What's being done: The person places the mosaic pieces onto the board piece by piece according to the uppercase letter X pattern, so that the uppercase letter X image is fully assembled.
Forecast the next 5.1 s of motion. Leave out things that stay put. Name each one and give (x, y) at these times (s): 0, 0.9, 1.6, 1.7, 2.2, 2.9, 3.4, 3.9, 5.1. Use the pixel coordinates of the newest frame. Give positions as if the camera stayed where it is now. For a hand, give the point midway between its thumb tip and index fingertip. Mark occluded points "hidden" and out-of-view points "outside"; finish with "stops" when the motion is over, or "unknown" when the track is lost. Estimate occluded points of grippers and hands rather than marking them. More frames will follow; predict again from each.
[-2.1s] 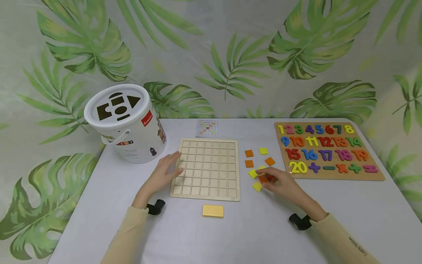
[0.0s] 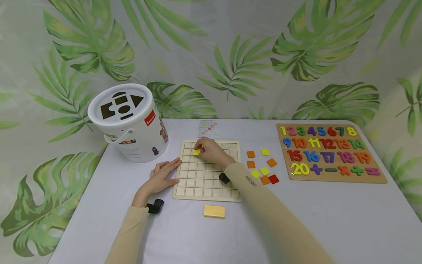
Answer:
orange square mosaic tile: (251, 154) (251, 154) (251, 154) (251, 154) (251, 153) (232, 152) (226, 152) stops
right hand: (202, 152) (205, 149) (256, 154) (255, 154) (254, 153) (235, 152) (230, 153) (234, 151) (255, 164)

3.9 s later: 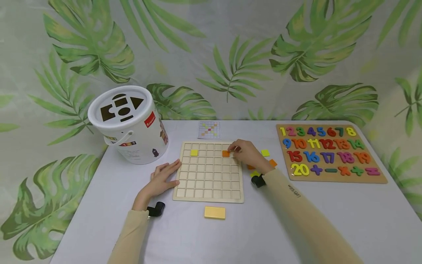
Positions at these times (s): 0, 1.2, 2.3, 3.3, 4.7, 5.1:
yellow square mosaic tile: (255, 175) (255, 175) (244, 167) (201, 160) stops
orange square mosaic tile: (250, 167) (250, 167) (250, 167) (250, 167) (251, 166) (241, 160)
right hand: (234, 152) (255, 165) (244, 167) (203, 160) (254, 166) (244, 160)

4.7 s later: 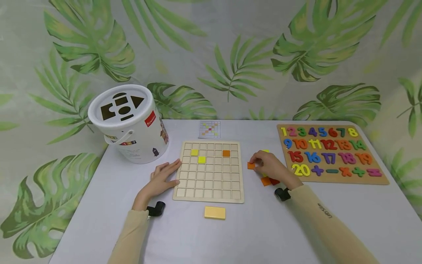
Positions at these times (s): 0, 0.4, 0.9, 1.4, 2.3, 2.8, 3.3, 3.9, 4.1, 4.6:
orange square mosaic tile: (251, 166) (242, 160) (219, 160) stops
red square mosaic tile: (274, 182) (274, 182) (274, 182) (274, 182) (275, 183) (274, 182) (251, 173) (217, 165) (214, 163) (210, 167)
right hand: (254, 166) (244, 160) (222, 159) (223, 158) (277, 182) (276, 182) (253, 174) (219, 166) (217, 164) (212, 168)

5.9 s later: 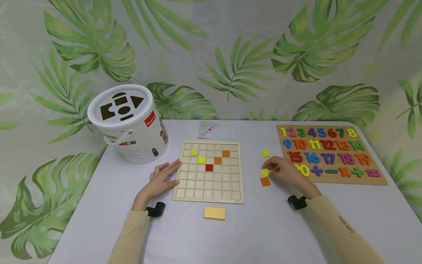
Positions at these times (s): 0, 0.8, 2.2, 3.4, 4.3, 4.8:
yellow square mosaic tile: (265, 172) (258, 167) hidden (258, 169) (252, 169) (221, 176)
orange square mosaic tile: (265, 181) (265, 181) (241, 175) (200, 176) stops
right hand: (268, 170) (260, 167) (242, 177) (210, 171) (253, 170) (224, 176)

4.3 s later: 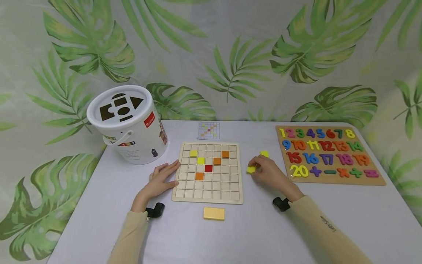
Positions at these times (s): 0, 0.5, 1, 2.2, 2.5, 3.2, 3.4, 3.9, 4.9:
yellow square mosaic tile: (251, 169) (220, 176) stops
orange square mosaic tile: (271, 165) (271, 165) (271, 165) (269, 165) (258, 165) (205, 177) (196, 180) (189, 184) (190, 184)
right hand: (253, 170) (223, 177) (220, 177) (268, 166) (258, 166) (207, 177) (198, 180) (191, 186) (238, 156)

